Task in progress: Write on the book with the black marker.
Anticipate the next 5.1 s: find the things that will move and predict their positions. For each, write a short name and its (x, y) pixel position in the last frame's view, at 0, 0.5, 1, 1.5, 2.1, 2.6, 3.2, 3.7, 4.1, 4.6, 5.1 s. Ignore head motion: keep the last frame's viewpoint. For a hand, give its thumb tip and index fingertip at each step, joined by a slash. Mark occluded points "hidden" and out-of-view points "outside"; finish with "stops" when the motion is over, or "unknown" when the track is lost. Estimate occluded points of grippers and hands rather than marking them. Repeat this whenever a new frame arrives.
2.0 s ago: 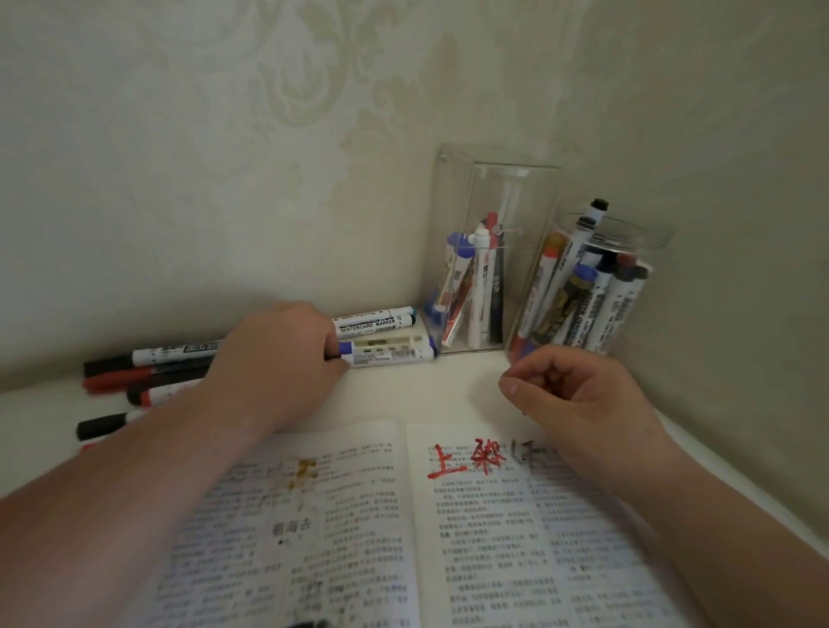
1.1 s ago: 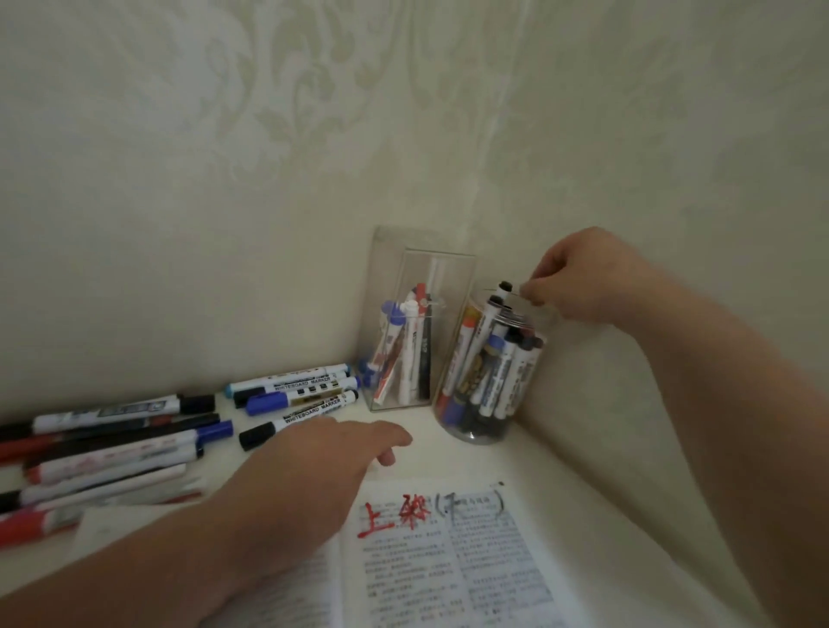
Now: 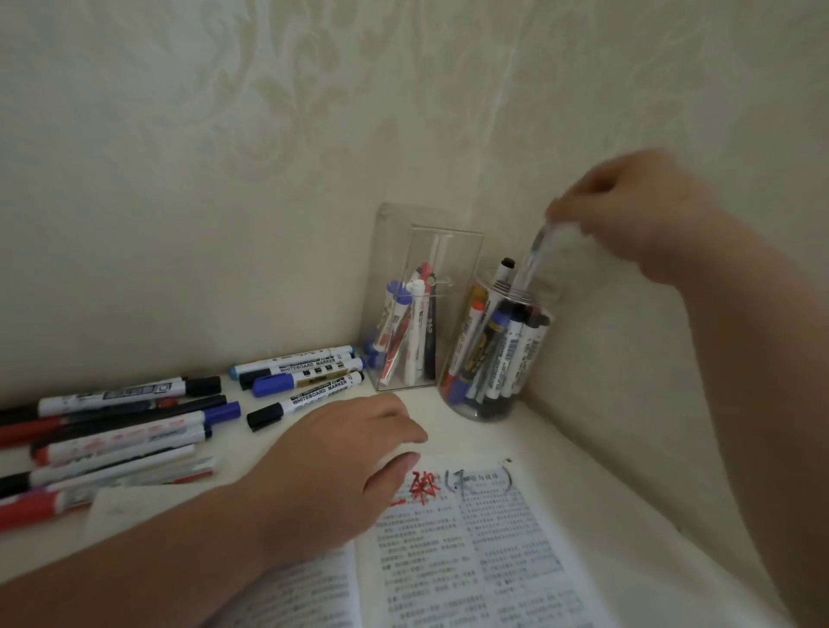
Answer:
white whiteboard marker with black end: (528, 269) (453, 400) (473, 414) (474, 418) (470, 413) (484, 415) (515, 408) (541, 418) (551, 419) (543, 423) (538, 425)
black marker cap: hidden hidden hidden hidden hidden (411, 463) (401, 441) (407, 452) (409, 453) (408, 466) (406, 460)
left hand: (421, 449)/(437, 432) (429, 433)/(425, 435) (440, 436)/(461, 432) (449, 434)/(466, 440) (451, 444)/(453, 424) (477, 461)/(475, 433) (430, 461)/(426, 413) (422, 466)/(436, 420) (421, 465)/(428, 452) (418, 445)/(419, 456) (413, 446)/(421, 443)
right hand: (550, 206)/(558, 210) (486, 372)/(491, 369) (442, 411)/(440, 414) (448, 418)/(446, 422) (434, 400)/(437, 418) (488, 347)/(495, 400) (505, 384)/(494, 410) (498, 450)/(492, 437) (502, 445)/(509, 440) (491, 446)/(501, 445) (488, 447)/(497, 446)

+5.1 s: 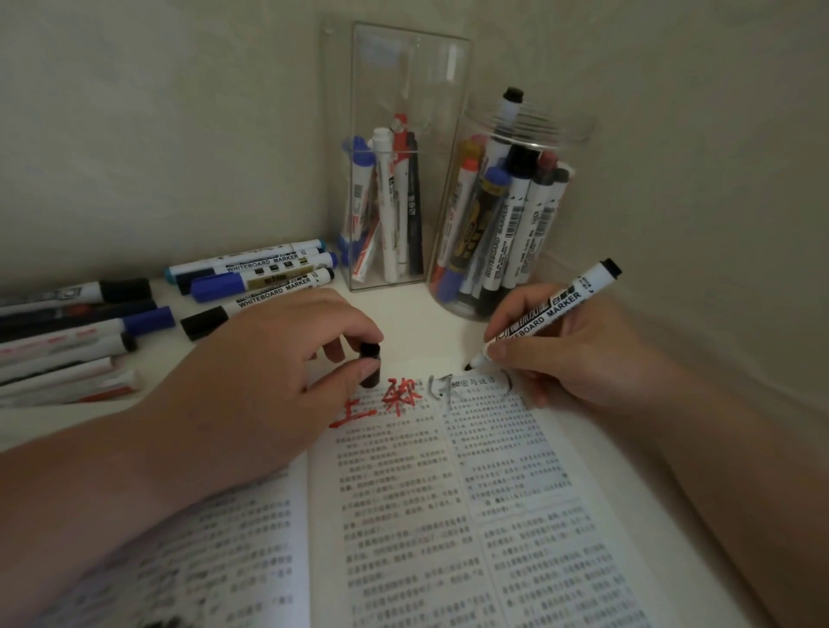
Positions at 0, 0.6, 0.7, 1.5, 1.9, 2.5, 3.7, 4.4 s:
white whiteboard marker with black end: (545, 313) (542, 317) (541, 314) (549, 306) (552, 307) (527, 284) (425, 267) (251, 296)
black marker cap: (369, 364) (376, 374) (374, 374) (377, 379) (377, 380) (383, 373) (360, 338) hidden
left hand: (377, 347)/(389, 343) (388, 367)/(377, 368) (381, 367)/(380, 363) (392, 374)/(395, 367) (388, 370)/(396, 365) (404, 393)/(411, 317) (378, 337)/(378, 325) (219, 297)/(204, 296)
right hand: (482, 347)/(492, 344) (484, 350)/(497, 355) (485, 345)/(495, 349) (491, 338)/(512, 340) (499, 342)/(515, 345) (447, 337)/(456, 323) (357, 313)/(370, 297) (397, 303)/(399, 315)

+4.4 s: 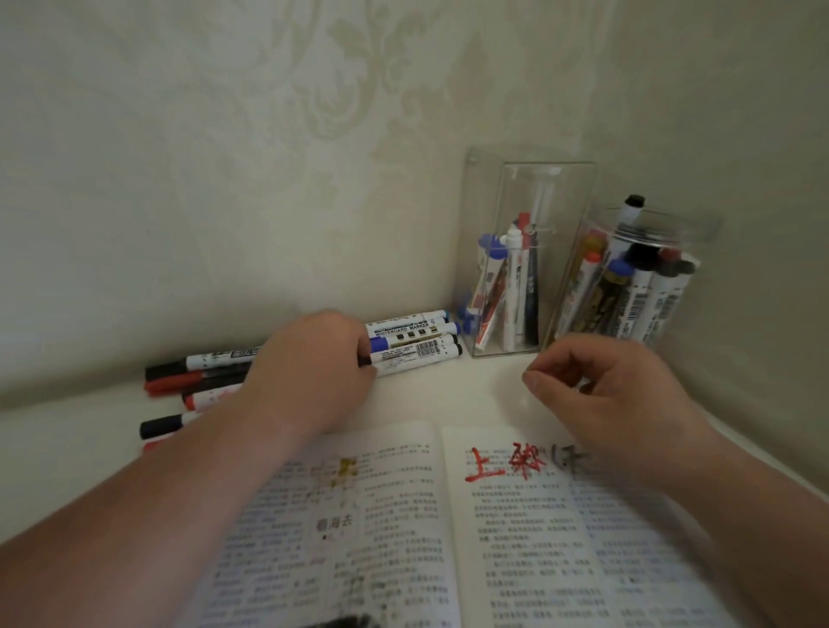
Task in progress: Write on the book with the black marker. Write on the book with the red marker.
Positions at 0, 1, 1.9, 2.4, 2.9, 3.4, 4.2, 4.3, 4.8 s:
black marker with red end: (654, 293) (654, 293) (771, 84) (540, 354) (559, 374) (714, 344) (676, 384) stops
red marker cap: hidden hidden (680, 156) (477, 392) (482, 392) (486, 393) (515, 424) (513, 433) (506, 433)
left hand: (375, 358)/(364, 356) (517, 397)/(528, 355) (514, 410)/(530, 399) (530, 398)/(550, 378) (549, 403)/(570, 403) (479, 418)/(530, 386) (526, 438)/(531, 421) (521, 439)/(530, 415) (516, 451)/(526, 431)
right hand: (525, 374)/(530, 386) (645, 200)/(656, 233) outside (561, 355)/(589, 314) (537, 394)/(523, 373) (658, 346)/(689, 349) (614, 402)/(629, 408) (615, 404)/(628, 408) (613, 411)/(626, 415)

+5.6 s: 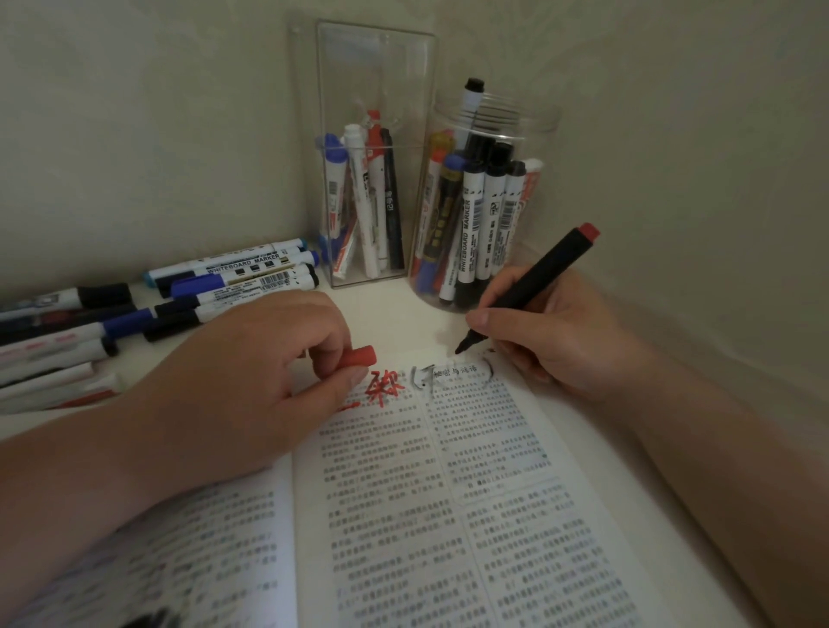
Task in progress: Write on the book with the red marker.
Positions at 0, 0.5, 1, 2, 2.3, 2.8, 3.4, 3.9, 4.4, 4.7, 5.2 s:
black marker with red end: (528, 287) (525, 294) (519, 299) (523, 309) (526, 292) (531, 294) (534, 297) (561, 270) (450, 222) (425, 284) (406, 286)
red marker cap: (356, 357) (352, 352) (347, 362) (361, 359) (361, 360) (361, 359) (362, 360) (366, 363) (380, 370) (384, 374) hidden
left hand: (364, 368)/(318, 377) (365, 359)/(379, 308) (356, 366)/(372, 343) (371, 369)/(383, 344) (367, 375)/(381, 356) (368, 361)/(380, 353) (370, 373)/(378, 355) (376, 390)/(387, 331) (384, 394)/(371, 371) (386, 389)/(372, 374) (387, 378)/(360, 385)
right hand: (470, 315)/(481, 321) (471, 336)/(476, 333) (463, 335)/(476, 336) (464, 357)/(478, 357) (472, 329)/(487, 332) (480, 337)/(492, 339) (483, 345)/(499, 347) (491, 313)/(499, 309) (372, 284)/(390, 286) (356, 332)/(366, 332) (343, 342)/(369, 338)

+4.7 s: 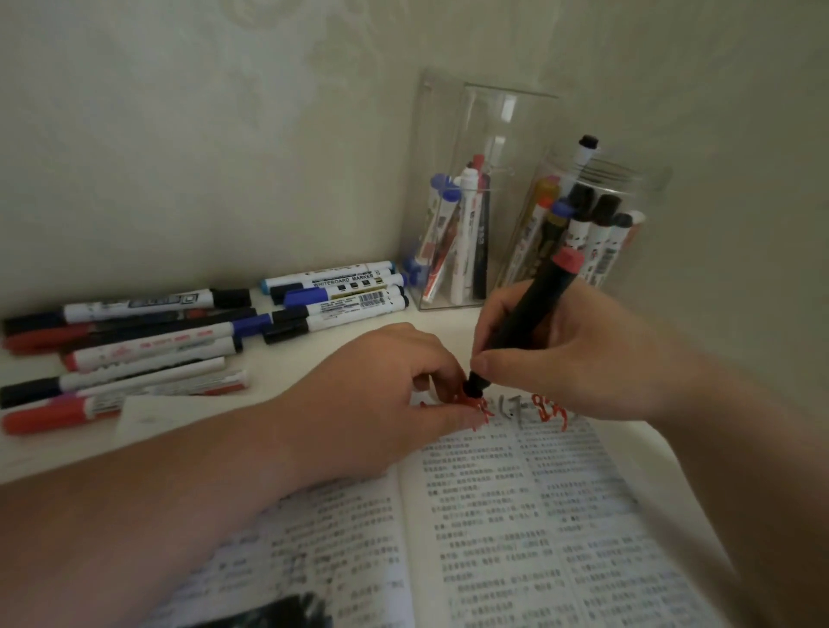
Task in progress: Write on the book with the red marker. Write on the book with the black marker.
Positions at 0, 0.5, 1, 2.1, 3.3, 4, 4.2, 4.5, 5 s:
black marker with red end: (525, 320) (502, 320) (476, 345) (590, 185) (470, 244) stops
white marker with black patterned grip: (570, 189) (570, 189) (570, 189) (570, 189) (570, 189) outside (681, 105) (470, 304) (496, 332)
red marker cap: (466, 399) hidden hidden (502, 185) (464, 288) stops
slim black marker cap: hidden hidden hidden hidden hidden (667, 72) (541, 227) (388, 340) (378, 376)
clear plastic box lid: (492, 84) (492, 84) (492, 84) (505, 48) (494, 86) stops
left hand: (492, 417)/(473, 399) (496, 406)/(471, 410) (483, 403)/(467, 393) outside/(466, 34) (492, 69)/(482, 45) (430, 275)/(438, 258) (459, 297)/(445, 255) (428, 336)/(448, 328) (449, 373)/(472, 371)
right hand: (469, 360)/(480, 362) (456, 368)/(478, 366) (442, 377)/(454, 363) (638, 138)/(640, 116) (648, 109)/(652, 110) outside outside (515, 271)/(530, 283) (444, 349)/(439, 346)

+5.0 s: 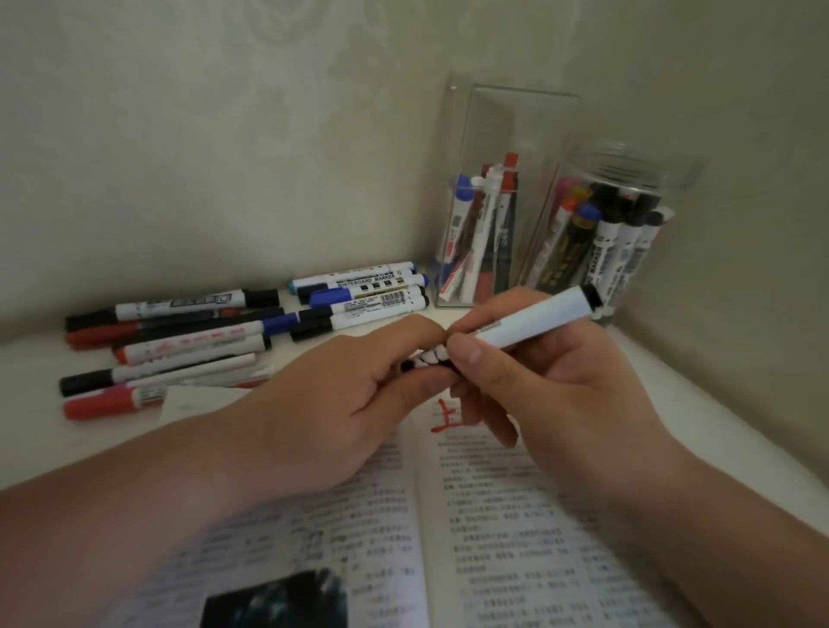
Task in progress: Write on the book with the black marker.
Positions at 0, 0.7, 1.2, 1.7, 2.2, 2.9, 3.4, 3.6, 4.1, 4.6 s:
white marker with black patterned grip: (508, 330) (528, 374) (526, 380) (569, 331) (567, 331) (517, 329) (478, 362) (467, 364) (438, 332) (362, 324)
slim black marker cap: (392, 372) hidden hidden hidden (413, 389) (393, 354) (367, 352) (365, 349) (360, 344) (318, 331)
left hand: (461, 370)/(484, 368) (463, 513)/(461, 391) (464, 523)/(456, 387) (462, 490)/(469, 350) (433, 399)/(457, 303) (438, 356)/(454, 353) (414, 334)/(425, 377) (393, 322)/(425, 348) (403, 342)/(409, 331) (344, 328)/(337, 310)
right hand: (455, 346)/(452, 344) (453, 417)/(467, 422) (455, 423)/(479, 433) (475, 372)/(493, 372) (507, 349)/(502, 356) (565, 307)/(490, 300) (502, 382)/(491, 360) (475, 376)/(475, 371) (487, 343)/(476, 317) (476, 343)/(475, 327)

